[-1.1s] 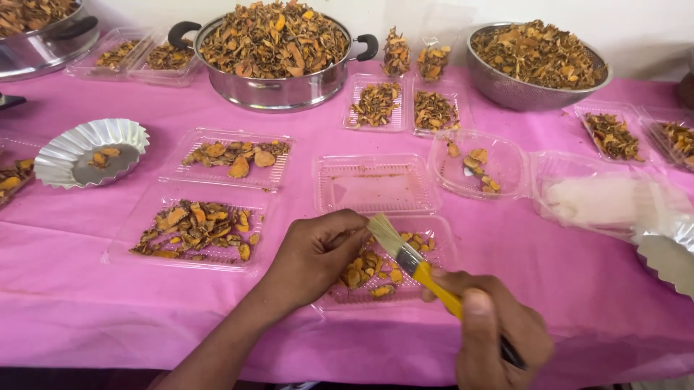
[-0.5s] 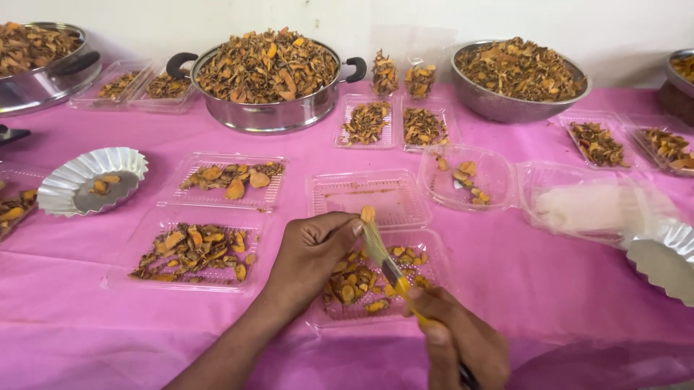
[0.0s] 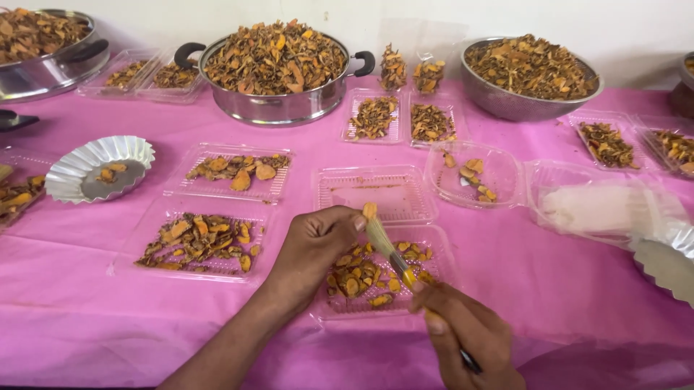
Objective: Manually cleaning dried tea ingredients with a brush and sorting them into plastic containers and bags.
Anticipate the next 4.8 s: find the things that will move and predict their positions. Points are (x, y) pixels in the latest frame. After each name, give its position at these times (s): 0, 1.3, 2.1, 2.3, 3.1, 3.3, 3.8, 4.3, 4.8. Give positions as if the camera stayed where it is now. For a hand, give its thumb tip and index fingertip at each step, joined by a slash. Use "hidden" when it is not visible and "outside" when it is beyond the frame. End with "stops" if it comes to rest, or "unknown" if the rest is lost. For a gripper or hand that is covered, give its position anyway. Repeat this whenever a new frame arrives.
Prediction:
yellow-handled paintbrush: (411, 281) (412, 239) (411, 303) (412, 293) (429, 231) (389, 220) (493, 136) (359, 253) (374, 237)
small narrow dried orange root slice: (370, 211) (377, 240) (368, 235) (368, 236) (372, 239) (370, 237) (409, 205) (441, 178) (441, 178)
left hand: (362, 221)/(378, 226) (369, 239)/(363, 257) (361, 253)/(350, 255) (361, 255)/(350, 256) (359, 249)/(352, 257) (363, 248)/(357, 258) (341, 252)/(347, 246) (331, 254)/(342, 249) (332, 256)/(343, 254)
right hand: (440, 321)/(416, 301) (382, 264)/(384, 256) (437, 322)/(416, 298) (436, 315)/(415, 289) (418, 246)/(410, 218) (371, 242)/(366, 232) (470, 154)/(476, 152) (348, 305)/(342, 305) (366, 288)/(355, 285)

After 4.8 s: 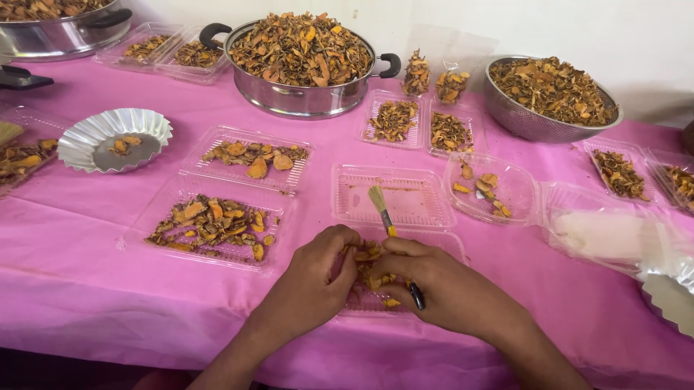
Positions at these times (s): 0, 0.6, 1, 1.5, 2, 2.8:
yellow-handled paintbrush: (395, 241) (392, 247) (423, 240) (488, 274) (451, 317) (444, 319)
broad tan dried root slice: hidden hidden (385, 270) (386, 250) (395, 237) (395, 234)
left hand: (351, 255)/(362, 254) (357, 258)/(363, 267) (367, 270)/(370, 276) (373, 255)/(366, 268) (382, 243)/(383, 255) (380, 238)/(382, 248)
right hand: (382, 291)/(372, 288) (380, 283)/(376, 283) (395, 256)/(390, 257) (504, 290)/(494, 253) (461, 335)/(449, 321) (460, 340)/(452, 324)

